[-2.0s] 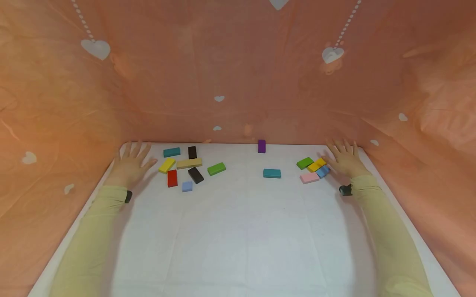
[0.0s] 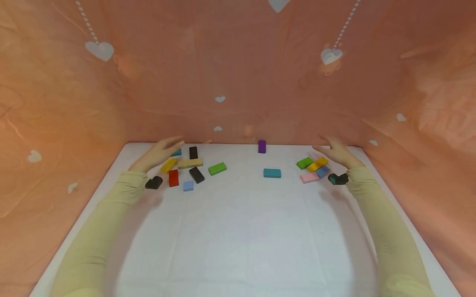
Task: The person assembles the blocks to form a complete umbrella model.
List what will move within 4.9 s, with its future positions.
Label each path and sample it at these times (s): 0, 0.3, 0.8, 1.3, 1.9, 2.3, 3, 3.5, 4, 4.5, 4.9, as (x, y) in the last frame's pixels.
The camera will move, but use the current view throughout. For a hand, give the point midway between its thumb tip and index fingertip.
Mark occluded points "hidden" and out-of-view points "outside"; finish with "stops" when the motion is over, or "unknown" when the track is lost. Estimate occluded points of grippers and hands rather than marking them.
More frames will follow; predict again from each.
green rectangular block: (217, 168) (217, 168) (217, 168) (217, 168) (217, 168) (217, 168) (218, 168) (218, 169) (220, 170) (227, 174) (242, 193)
left hand: (179, 141) (190, 144) (205, 156) (212, 160) (215, 164) (216, 166) (215, 168) (216, 168) (218, 169) (225, 174) (238, 192)
right hand: (313, 140) (306, 139) (286, 153) (276, 162) (271, 169) stops

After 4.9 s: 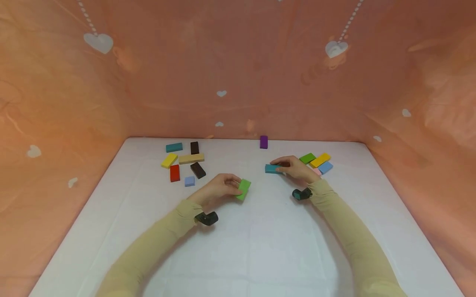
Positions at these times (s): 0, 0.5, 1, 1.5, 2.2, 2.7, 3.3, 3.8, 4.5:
green rectangular block: (243, 189) (248, 208) (248, 212) (247, 214) (249, 215) (249, 216) (249, 213) stops
teal rectangular block: (273, 169) (273, 169) (273, 169) (273, 168) (273, 168) (273, 169) (274, 169) (269, 164) (257, 181)
left hand: (239, 188) (243, 208) (244, 213) (242, 214) (243, 211) (243, 211) (243, 209) stops
right hand: (270, 167) (270, 167) (270, 167) (270, 167) (270, 167) (269, 167) (269, 167) (266, 162) (254, 177)

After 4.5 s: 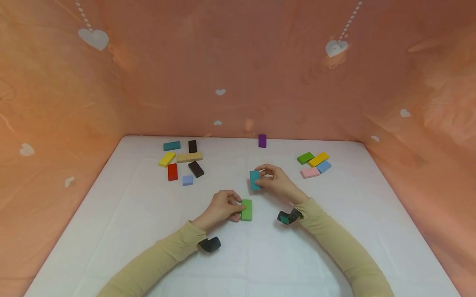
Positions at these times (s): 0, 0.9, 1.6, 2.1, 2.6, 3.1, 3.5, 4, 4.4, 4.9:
teal rectangular block: (255, 181) (249, 188) stops
right hand: (252, 177) (248, 184) stops

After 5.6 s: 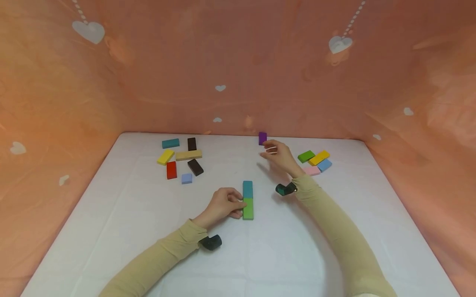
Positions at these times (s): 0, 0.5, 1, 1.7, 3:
right hand: (259, 149) (259, 141) (259, 139) (263, 140) (263, 145)

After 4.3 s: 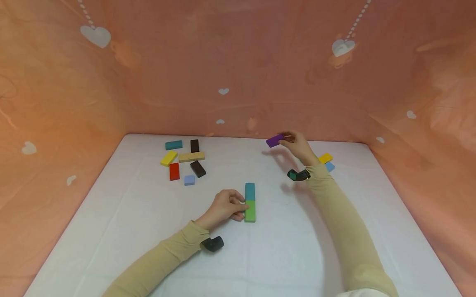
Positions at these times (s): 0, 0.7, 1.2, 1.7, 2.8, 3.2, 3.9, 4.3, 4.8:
purple rectangular block: (275, 140) (261, 161) (253, 172) (250, 173) stops
right hand: (276, 138) (259, 155) (250, 165) (248, 167) (246, 174) stops

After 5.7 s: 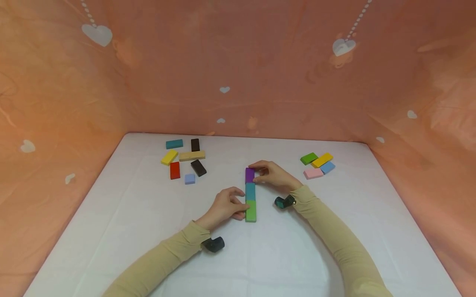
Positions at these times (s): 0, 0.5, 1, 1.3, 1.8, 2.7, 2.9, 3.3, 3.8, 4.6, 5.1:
right hand: (248, 175) (258, 164) (298, 151) (315, 150) (318, 155) (317, 160) (319, 160) (321, 162) (320, 165) (319, 168) (315, 160)

